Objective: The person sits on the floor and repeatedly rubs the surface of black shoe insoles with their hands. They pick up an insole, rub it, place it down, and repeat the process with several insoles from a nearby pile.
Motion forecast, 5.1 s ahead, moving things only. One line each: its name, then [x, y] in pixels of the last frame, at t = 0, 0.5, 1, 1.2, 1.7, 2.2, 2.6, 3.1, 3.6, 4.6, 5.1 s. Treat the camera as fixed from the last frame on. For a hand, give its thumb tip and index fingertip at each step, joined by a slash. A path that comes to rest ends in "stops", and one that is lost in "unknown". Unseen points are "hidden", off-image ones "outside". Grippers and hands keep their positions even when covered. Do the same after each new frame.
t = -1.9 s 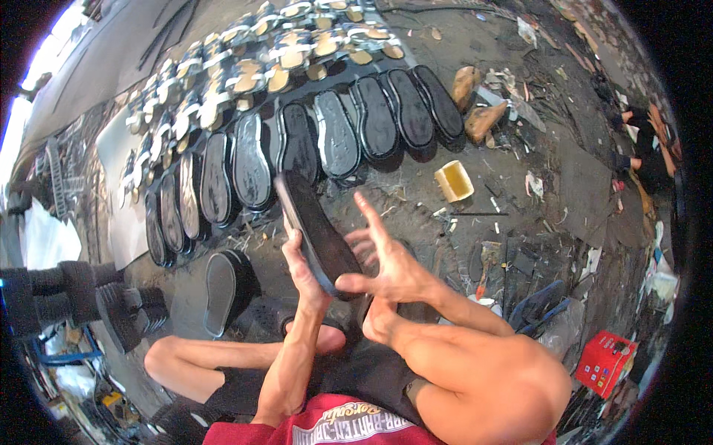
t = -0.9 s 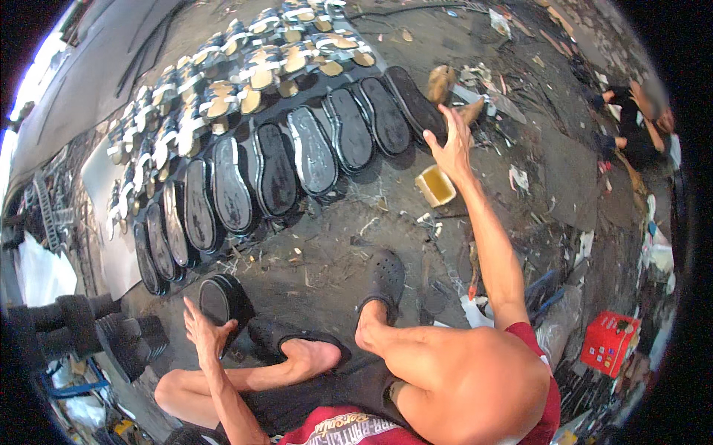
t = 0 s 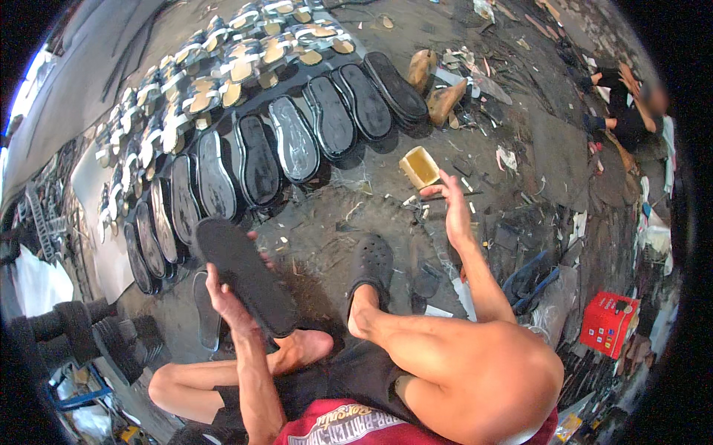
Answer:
black shoe insole: [245, 276] [289, 257] [289, 260] [289, 263] [296, 270] [281, 283] [280, 287] [268, 279] [249, 250] [294, 237] [280, 237]
left hand: [210, 263]/[239, 239] [251, 249]/[289, 211] [277, 252]/[269, 213] [269, 245]/[289, 217] [256, 239]/[299, 223] [248, 228]/[296, 222] [248, 224]/[297, 220] [236, 220]/[281, 203] [203, 226]/[255, 198] [264, 237]/[303, 219] [266, 231]/[286, 215]
right hand: [449, 178]/[428, 176] [306, 240]/[286, 189] [291, 254]/[284, 190] [289, 253]/[282, 190] [294, 241]/[274, 193] [301, 245]/[272, 208] [304, 266]/[273, 230] [305, 298]/[268, 268] [340, 272]/[302, 230] [441, 178]/[390, 172] [323, 301]/[299, 249]

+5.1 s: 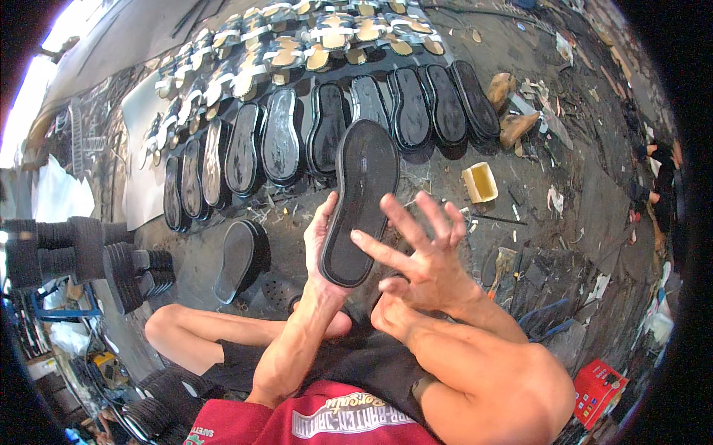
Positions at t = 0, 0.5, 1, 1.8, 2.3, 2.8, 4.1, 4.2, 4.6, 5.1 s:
black shoe insole: [361, 202] [366, 214] [360, 213] [370, 222] [363, 242] [342, 234] [335, 272] [335, 273] [330, 261] [340, 261]
left hand: [335, 196]/[361, 185] [336, 204]/[365, 191] [333, 204]/[358, 191] [355, 217]/[367, 197] [327, 207]/[367, 208] [282, 206]/[311, 163] [298, 196]/[328, 195] [298, 196]/[328, 195] [299, 188]/[340, 169] [303, 233]/[343, 227]
right hand: [377, 279]/[365, 222] [378, 241]/[367, 194] [367, 262]/[353, 216] [362, 287]/[336, 257] [371, 276]/[350, 224] [339, 265]/[338, 191] unknown

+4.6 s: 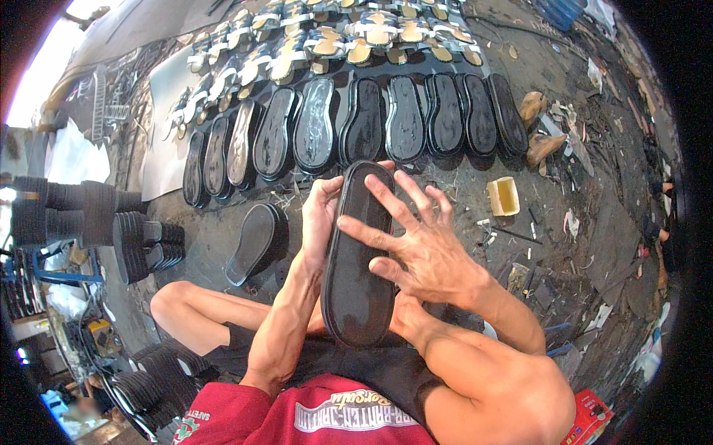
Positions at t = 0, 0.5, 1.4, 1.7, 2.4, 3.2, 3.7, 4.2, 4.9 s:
black shoe insole: [360, 255] [364, 257] [408, 221] [398, 221] [394, 226] [393, 226] [399, 228] [360, 229] [350, 235]
left hand: [339, 177]/[382, 164] [331, 223]/[372, 222] [367, 200]/[418, 201] [355, 205]/[393, 195] [364, 203]/[401, 200] [363, 202]/[398, 194] [368, 207]/[402, 193] [339, 212]/[358, 212] unknown
right hand: [367, 272]/[345, 225] [518, 202]/[511, 195] [482, 231]/[440, 187] [414, 259]/[406, 211] unknown

